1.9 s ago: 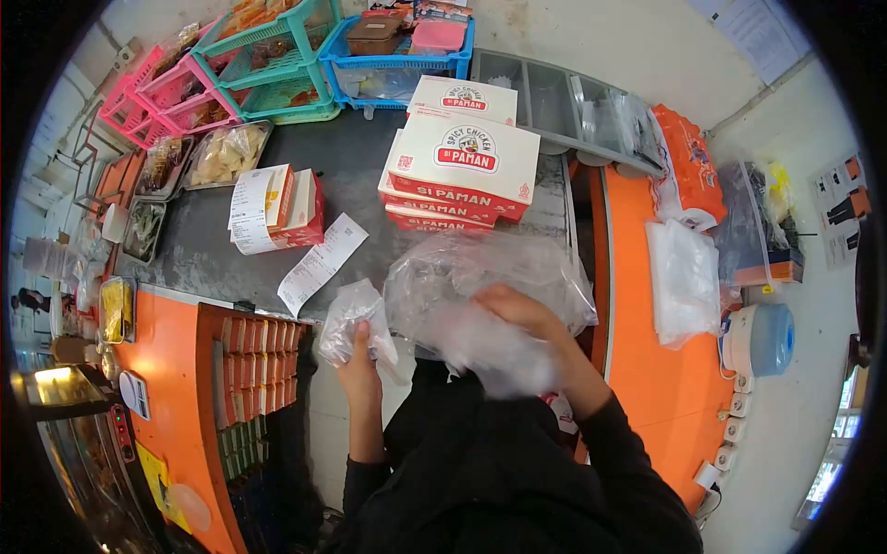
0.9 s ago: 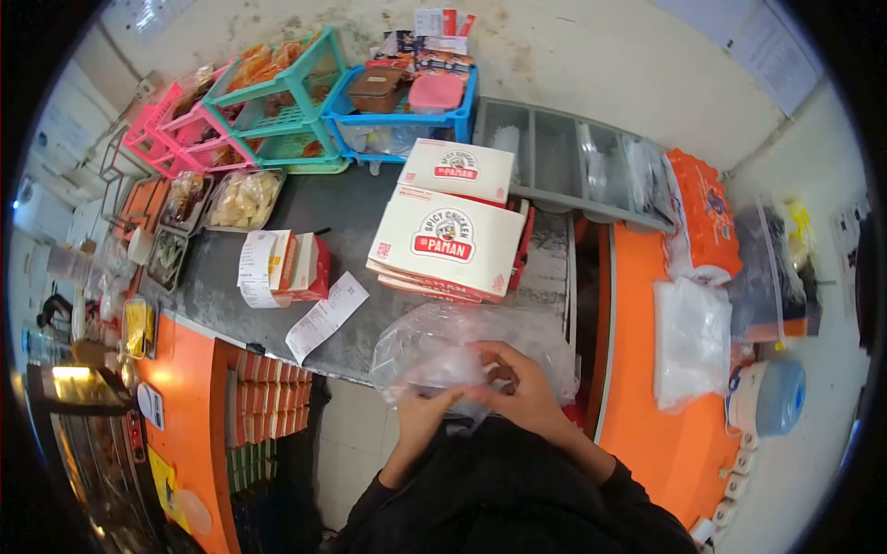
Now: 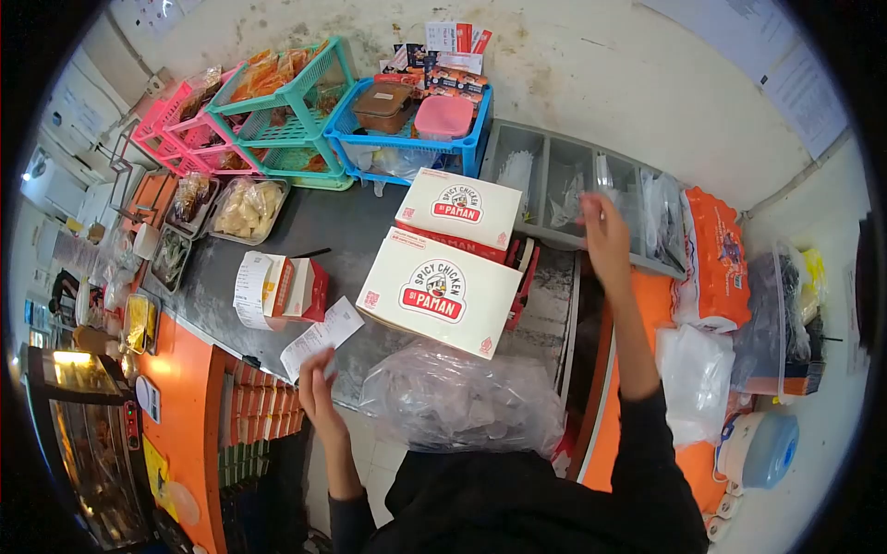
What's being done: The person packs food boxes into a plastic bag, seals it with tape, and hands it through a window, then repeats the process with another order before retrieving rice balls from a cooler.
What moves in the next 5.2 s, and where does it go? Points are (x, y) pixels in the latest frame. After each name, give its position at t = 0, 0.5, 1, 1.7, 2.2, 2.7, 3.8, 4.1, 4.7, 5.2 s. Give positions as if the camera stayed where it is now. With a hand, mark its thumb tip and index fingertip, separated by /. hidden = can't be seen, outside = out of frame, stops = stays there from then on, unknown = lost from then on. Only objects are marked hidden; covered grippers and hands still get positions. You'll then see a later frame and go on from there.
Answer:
clear plastic bag: (464, 399) (464, 399) (464, 399) (464, 399) (434, 421) (412, 420) (436, 429) (437, 394) (448, 426) (454, 394)
pair of stacked chicken boxes: (438, 294) (424, 294) (409, 441) (424, 415) (430, 409) (411, 411) stops
red and white chicken box: (459, 208) (459, 208) (459, 208) (459, 208) (459, 208) (459, 208) (426, 298) (418, 442) (485, 421) (495, 403)
left hand: (313, 371)/(324, 351) (350, 269)/(375, 268) (371, 472)/(381, 455) (403, 456)/(393, 444) (387, 482)/(399, 463) (341, 415)/(309, 379) (436, 396)/(464, 385) (474, 348)/(509, 342) (504, 397)/(552, 410) (490, 471)/(522, 448)
right hand: (582, 209)/(584, 198) (469, 305)/(457, 294) (429, 413)/(435, 411) (449, 436)/(484, 407) (419, 433)/(459, 398) (420, 435)/(464, 398) (449, 367)/(413, 259) (439, 489)/(439, 421) (456, 419)/(515, 398) (525, 425)/(532, 417)

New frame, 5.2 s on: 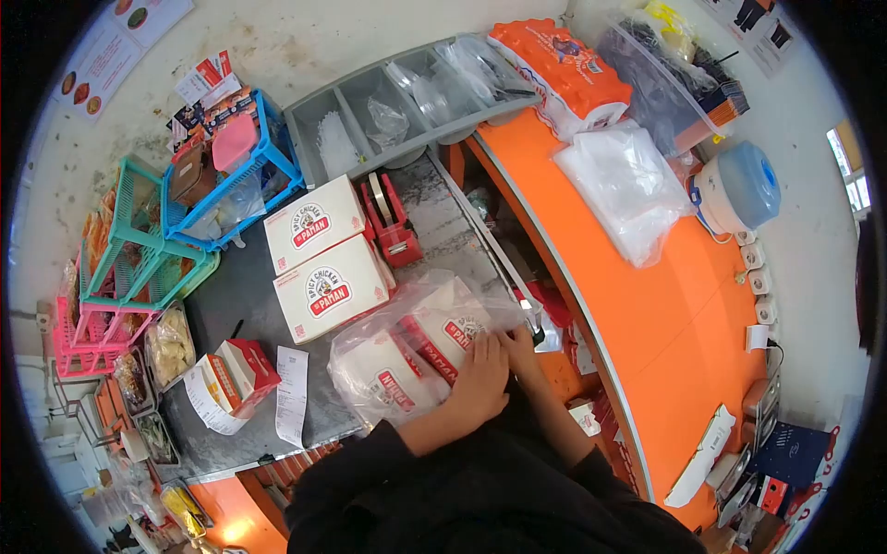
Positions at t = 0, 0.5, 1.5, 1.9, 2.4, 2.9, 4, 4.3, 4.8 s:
clear plastic bag: (423, 349) (481, 352) (434, 368) (505, 403) (440, 364) (431, 362) (418, 391) (379, 423) (411, 388)
red and white chicken box: (331, 288) (331, 288) (329, 302) (276, 433) (463, 331) (414, 356) stops
red and white chicken box: (315, 224) (315, 224) (315, 224) (315, 224) (315, 224) (315, 224) (412, 378) (378, 404) (371, 396)
left hand: (501, 388)/(510, 347) (501, 341)/(494, 311) (393, 409)/(402, 392) (357, 353)/(350, 310) (364, 422)/(378, 362) (421, 461)/(421, 419) (408, 500)/(413, 497) (300, 523)/(269, 505) (387, 529)/(372, 513)
right hand: (501, 325)/(503, 314) (602, 315)/(591, 310) (355, 332)/(295, 296) (365, 464)/(214, 442) (478, 386)/(454, 314) (328, 332)/(324, 304) (440, 430)/(393, 385) (386, 440)/(370, 380) (363, 411)/(347, 364)

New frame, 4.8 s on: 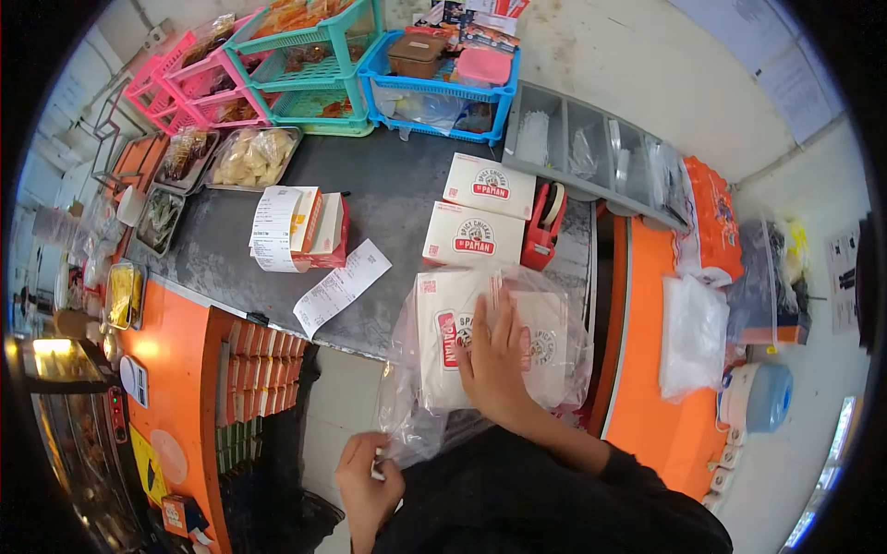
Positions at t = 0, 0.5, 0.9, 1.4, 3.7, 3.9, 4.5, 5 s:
clear plastic bag: (485, 357) (489, 332) (496, 317) (464, 321) (476, 382) (483, 390) (539, 383) (430, 419)
red and white chicken box: (489, 186) (482, 185) (408, 155) (529, 382) (546, 335) (543, 327) (550, 337) (550, 337)
left hand: (386, 465)/(387, 440) (401, 416)/(362, 392) (435, 399)/(379, 372) (339, 316)/(345, 292) (497, 405)/(484, 374) (451, 424)/(424, 390) (461, 487)/(476, 469) (414, 471)/(411, 439)
right hand: (454, 345)/(485, 298) (444, 197)/(456, 165) (425, 183)/(402, 133) (572, 446)/(552, 349) (578, 418)/(546, 400) (523, 413)/(490, 398) (720, 289)/(701, 226) (471, 266)/(429, 205)

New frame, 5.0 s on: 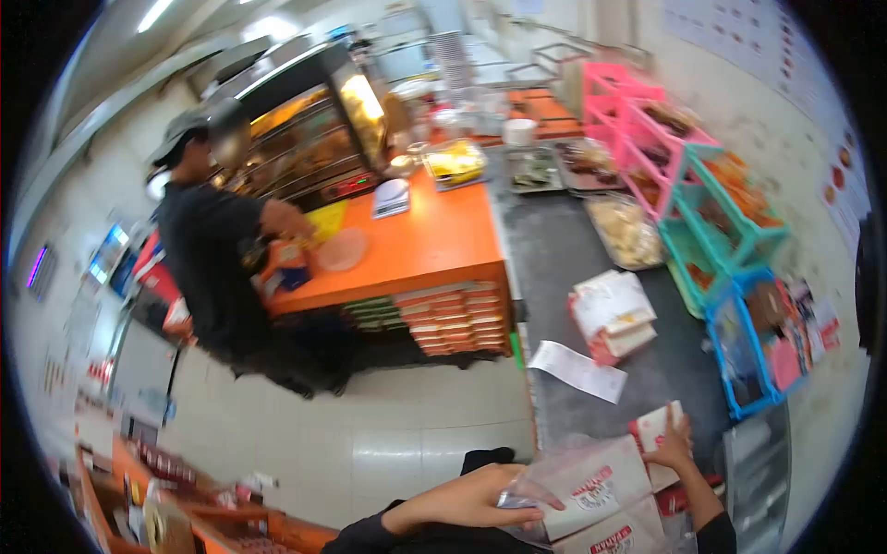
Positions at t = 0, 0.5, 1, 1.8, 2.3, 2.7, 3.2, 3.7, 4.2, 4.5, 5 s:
clear plastic bag: (589, 499) (595, 512) (621, 514) (618, 550) (612, 551) (615, 533) (617, 531) (629, 521) (642, 460) (669, 471) (630, 494)
red and white chicken box: (593, 488) (593, 488) (593, 488) (593, 488) (593, 488) (580, 470) (599, 467) (627, 460) (595, 413) (635, 414) (647, 423)
red and white chicken box: (617, 536) (617, 536) (617, 536) (617, 536) (617, 536) outside outside outside (663, 469) (621, 507) (607, 530)
red and white chicken box: (660, 443) (684, 443) (635, 532) (646, 551) (646, 551) (645, 534) (648, 536) (653, 527) (647, 466) (684, 476) (639, 482)
left hand: (541, 506)/(561, 493) (549, 485)/(596, 439) outside (508, 548)/(538, 545) (574, 528)/(610, 510) outside/(616, 545) outside (606, 534)/(630, 539) (647, 463)/(664, 452) (693, 458)/(711, 443) (635, 499)/(643, 492)
right hand: (641, 462)/(673, 405) (664, 517)/(725, 391) (617, 528)/(670, 534) outside outside (589, 549)/(621, 534) (569, 522)/(590, 507) (600, 534)/(609, 504) (611, 537)/(661, 538) (563, 468)/(618, 481) outside/(632, 549)

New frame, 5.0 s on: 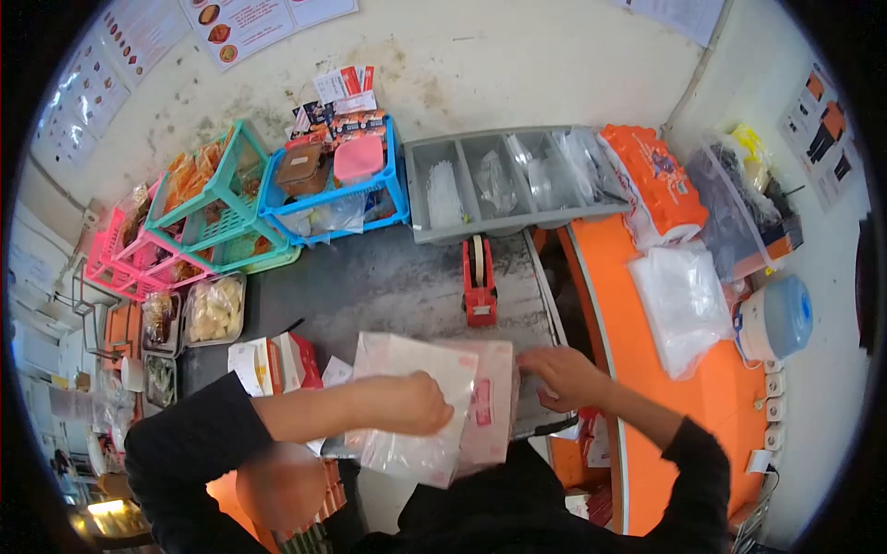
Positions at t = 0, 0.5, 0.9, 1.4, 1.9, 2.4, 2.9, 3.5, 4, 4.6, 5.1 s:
clear plastic bag: (432, 404) (429, 396) (436, 378) (431, 369) (432, 386) (443, 377) (449, 378) (447, 378) (445, 376) (451, 384) (459, 379)
red and white chicken box: (359, 378) (367, 372) (375, 368) (367, 393) stops
red and white chicken box: (489, 402) (486, 373) (501, 368) (495, 352) stops
red and white chicken box: (413, 404) (414, 398) (434, 363) stops
small white plastic tie: hidden hidden hidden (438, 171) (470, 405) (448, 393) (453, 404) (439, 407) (435, 408) hidden hidden
left hand: (429, 415)/(419, 409) (429, 407)/(422, 406) (458, 410)/(430, 397) (442, 408)/(430, 398) (416, 409)/(431, 389) (427, 414)/(426, 394) (432, 417)/(424, 397) (429, 410)/(420, 399) (425, 425)/(427, 413) (420, 431)/(427, 411) (446, 396)/(431, 380)
right hand: (536, 410)/(517, 374) (512, 437)/(478, 388) (386, 246)/(373, 239) (425, 185)/(432, 185) (497, 409)/(493, 406) (439, 417)/(445, 394) (461, 413)/(463, 403) (453, 414)/(461, 412) (455, 392)/(459, 385) (460, 399)/(451, 391) (471, 400)/(474, 383)

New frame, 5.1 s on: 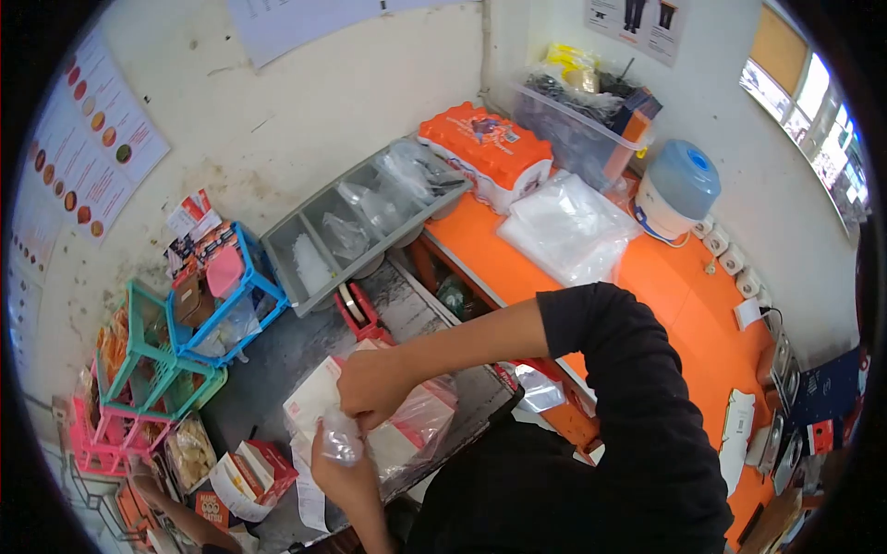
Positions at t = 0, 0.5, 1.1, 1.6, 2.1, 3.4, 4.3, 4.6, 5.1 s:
clear plastic bag: (371, 413) (370, 422) (338, 403) stops
red and white chicken box: (333, 409) (344, 435) (307, 400) stops
clear plastic bag: hidden hidden (578, 226) (577, 229) (573, 232) outside (487, 533) (444, 486) (468, 531)
left hand: (352, 431)/(332, 424) (367, 493)/(313, 491) (451, 419)/(441, 414) (427, 449)/(426, 451) (453, 447)/(433, 452) outside outside (425, 541)/(428, 534) outside
right hand: (370, 425)/(368, 411) (455, 435)/(439, 392) (598, 269)/(599, 263) (596, 271)/(611, 269) (597, 268)/(597, 254) outside (538, 423)/(527, 432) (466, 383)/(465, 374) (540, 390)/(544, 410)

